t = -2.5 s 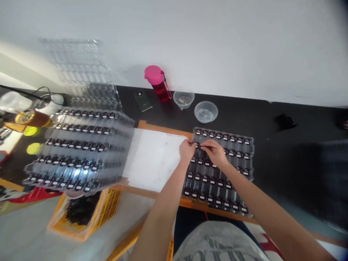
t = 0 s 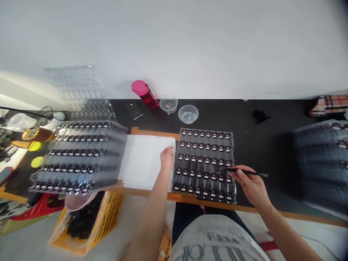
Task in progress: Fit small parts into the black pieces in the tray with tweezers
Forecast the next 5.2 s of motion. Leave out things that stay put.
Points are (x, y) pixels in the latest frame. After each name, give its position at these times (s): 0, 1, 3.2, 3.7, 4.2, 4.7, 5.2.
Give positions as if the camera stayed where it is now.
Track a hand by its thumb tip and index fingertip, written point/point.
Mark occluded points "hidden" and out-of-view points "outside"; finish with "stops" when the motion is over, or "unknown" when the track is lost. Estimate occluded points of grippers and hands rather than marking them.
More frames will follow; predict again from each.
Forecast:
black tweezers: (246, 172) (244, 207) (208, 206) (260, 221) (251, 202) (268, 205) (262, 180)
left hand: (171, 146)/(174, 149) (159, 196)/(164, 196) (196, 203)/(197, 204) (185, 210)/(188, 202) (176, 177)/(176, 176) (174, 178)/(175, 174) (194, 154)/(198, 156)
right hand: (240, 171)/(238, 169) (241, 200)/(240, 197) (210, 209)/(203, 202) (248, 220)/(242, 207) (243, 203)/(241, 187) (259, 200)/(256, 191) (269, 177)/(256, 177)

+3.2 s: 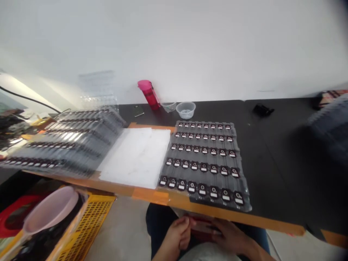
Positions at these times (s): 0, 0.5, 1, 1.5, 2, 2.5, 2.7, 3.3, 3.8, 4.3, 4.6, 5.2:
black tweezers: (209, 229) (304, 248) (274, 206) (306, 206) (275, 141) (214, 142) (210, 141) (208, 143) (206, 145) (207, 146) (216, 140) (263, 155)
left hand: (190, 217)/(192, 223) (165, 203)/(173, 197) (163, 165)/(165, 169) (159, 162)/(163, 162) (188, 137)/(192, 137) (186, 138)/(192, 138) (185, 138)/(191, 137) (186, 138)/(192, 137) (188, 139)/(193, 140) (189, 139)/(194, 141) (189, 139)/(195, 141) (191, 142)/(196, 144)
right hand: (214, 237)/(203, 223) (278, 243)/(263, 222) (260, 203)/(254, 185) (287, 195)/(279, 188) (283, 133)/(265, 138) (204, 144)/(199, 142) (201, 144)/(196, 142) (200, 145)/(195, 143) (198, 147)/(192, 145) (200, 148)/(194, 147) (209, 142)/(205, 140) (251, 153)/(248, 150)

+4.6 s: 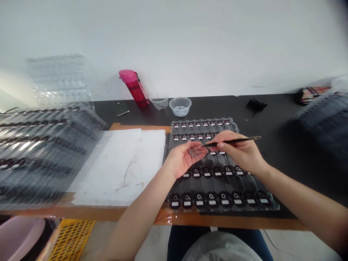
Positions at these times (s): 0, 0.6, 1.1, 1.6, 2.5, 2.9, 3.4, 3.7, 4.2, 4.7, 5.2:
black tweezers: (231, 141) (273, 153) (272, 154) (267, 155) (280, 154) (291, 151) (276, 155) (272, 156) (275, 158) (281, 150) (259, 144)
handful of small clear parts: (194, 153) hidden hidden hidden hidden hidden (230, 152) (230, 153) (230, 154) hidden hidden
left hand: (191, 142)/(200, 144) (194, 144)/(200, 146) (213, 149)/(214, 155) (239, 150)/(239, 148) (244, 150)/(240, 150) (240, 137)/(242, 143) (229, 133)/(240, 148) (229, 133)/(242, 148) (229, 133)/(244, 149) (235, 137)/(237, 144) (231, 145)/(228, 142)
right hand: (221, 144)/(217, 143) (260, 152)/(256, 149) (261, 152)/(256, 150) (260, 154)/(254, 151) (268, 151)/(263, 148) (279, 150)/(274, 147) (258, 154)/(255, 152) (256, 155)/(253, 153) (257, 156)/(255, 153) (265, 150)/(262, 147) (249, 145)/(243, 144)

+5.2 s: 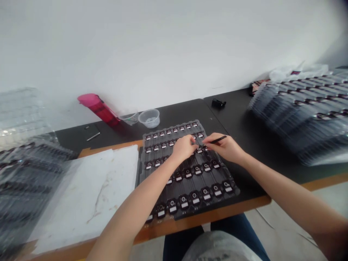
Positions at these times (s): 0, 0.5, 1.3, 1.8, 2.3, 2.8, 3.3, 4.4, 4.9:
black tweezers: (214, 141) (212, 142) (224, 138) (213, 149) (208, 150) (212, 144) (206, 146) (214, 142) (211, 148)
left hand: (198, 146)/(195, 144) (199, 146)/(194, 145) (199, 138)/(193, 143) (183, 133)/(193, 147) (186, 135)/(196, 151) (186, 136)/(191, 148) (191, 148)/(186, 148) (192, 145)/(185, 147) (183, 132)/(191, 147)
right hand: (206, 144)/(204, 143) (206, 145)/(202, 144) (213, 140)/(210, 138) (202, 151)/(197, 149) (199, 153)/(194, 152) (203, 148)/(199, 146) (199, 149)/(196, 147) (205, 144)/(202, 142) (201, 150)/(195, 149)

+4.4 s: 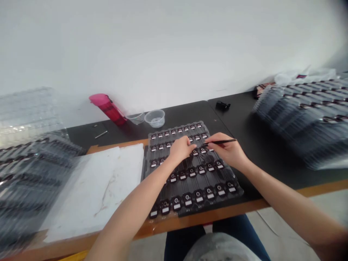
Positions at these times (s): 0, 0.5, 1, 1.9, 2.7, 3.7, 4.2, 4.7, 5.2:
black tweezers: (219, 142) (217, 148) (214, 148) (213, 147) (211, 147) (199, 149) (200, 148) (208, 145) (202, 151)
handful of small clear parts: hidden (191, 150) (192, 150) (193, 151) hidden hidden hidden hidden (181, 152)
left hand: (196, 145)/(190, 147) (189, 132)/(196, 147) (190, 133)/(197, 147) (191, 134)/(198, 148) (189, 144)/(185, 148) (187, 151)/(183, 150) (188, 152)/(183, 149) (186, 140)/(182, 147) (177, 133)/(187, 149)
right hand: (210, 144)/(207, 142) (206, 149)/(201, 148) (204, 150)/(199, 148) (204, 149)/(200, 147) (201, 150)/(197, 150) (194, 151)/(190, 152) (195, 150)/(191, 151) (199, 148)/(195, 147) (194, 153)/(189, 152)

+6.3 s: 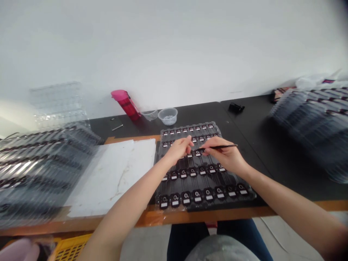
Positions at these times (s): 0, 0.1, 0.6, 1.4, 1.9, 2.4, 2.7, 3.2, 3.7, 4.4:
black tweezers: (216, 147) (213, 147) (204, 149) (203, 150) (212, 144) (207, 149) (205, 150) (205, 150) (194, 150) (192, 152)
left hand: (192, 136)/(193, 147) (192, 141)/(189, 147) (189, 149)/(185, 148) (190, 152)/(186, 148) (191, 144)/(186, 146) (181, 133)/(191, 148) (182, 133)/(192, 148) (183, 136)/(190, 149) (181, 150)/(178, 148) (181, 151)/(178, 148)
right hand: (207, 149)/(203, 149) (204, 150)/(200, 149) (198, 151)/(194, 151) (197, 152)/(194, 152) (203, 146)/(200, 145) (198, 151)/(194, 150) (196, 152)/(192, 152) (197, 151)/(193, 152) (188, 152)/(184, 153) (187, 153)/(184, 154)

